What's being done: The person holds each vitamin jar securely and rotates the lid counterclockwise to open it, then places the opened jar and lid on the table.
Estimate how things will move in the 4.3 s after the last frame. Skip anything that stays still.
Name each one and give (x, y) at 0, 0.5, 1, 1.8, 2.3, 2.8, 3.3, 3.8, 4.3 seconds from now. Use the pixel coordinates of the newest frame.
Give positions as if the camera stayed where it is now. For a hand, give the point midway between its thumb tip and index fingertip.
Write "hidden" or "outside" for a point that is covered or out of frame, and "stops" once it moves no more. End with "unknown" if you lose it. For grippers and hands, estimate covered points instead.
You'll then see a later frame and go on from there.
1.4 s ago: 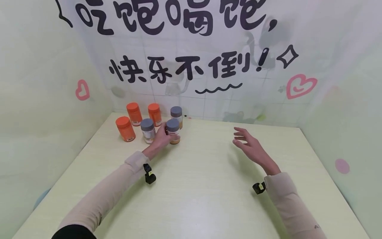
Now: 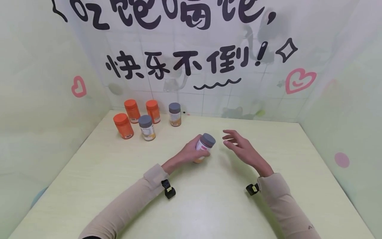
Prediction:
white-labelled vitamin jar: (202, 150) (208, 157) (210, 160) stops
grey lid with orange inside: (208, 139) (215, 147) (217, 151) stops
left hand: (203, 146) (211, 153) (212, 158) stops
right hand: (218, 137) (213, 140) (211, 147) (214, 153) stops

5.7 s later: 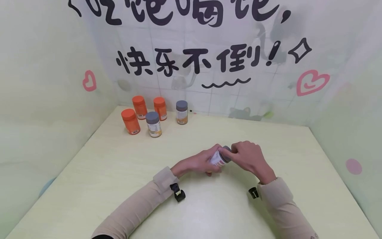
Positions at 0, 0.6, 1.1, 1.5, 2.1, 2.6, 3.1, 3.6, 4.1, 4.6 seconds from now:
right hand: (224, 156) (221, 154) (218, 153) (216, 151) (220, 159) (216, 153) (221, 160) (218, 156) (218, 156) (221, 159)

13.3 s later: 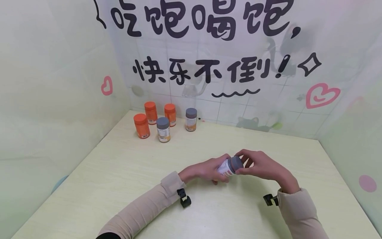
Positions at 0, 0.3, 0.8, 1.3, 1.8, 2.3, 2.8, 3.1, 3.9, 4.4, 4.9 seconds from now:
grey lid with orange inside: (236, 163) (236, 163) (236, 164) (237, 163) (237, 163) (237, 163) (238, 163) (238, 161) (237, 162) (238, 162) (249, 155)
right hand: (230, 166) (230, 166) (226, 162) (230, 165) (232, 166) (233, 166) (234, 166) (230, 164) (227, 160) (230, 163) (239, 158)

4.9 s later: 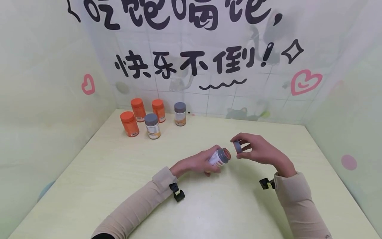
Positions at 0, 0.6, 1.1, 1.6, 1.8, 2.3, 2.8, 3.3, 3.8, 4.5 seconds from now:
white-labelled vitamin jar: (217, 159) (224, 151) (249, 142) (263, 141) stops
grey lid with orange inside: (238, 147) (255, 138) (276, 129) (286, 128) (287, 129) (288, 128) (284, 135) (278, 143) (277, 147) (276, 150)
left hand: (217, 162) (223, 152) (246, 142) (260, 140) (261, 140) (258, 143) (239, 146) (213, 140) (179, 123) (147, 110)
right hand: (229, 150) (246, 140) (266, 129) (275, 127) (277, 127) (279, 125) (276, 133) (272, 141) (272, 145) (272, 146)

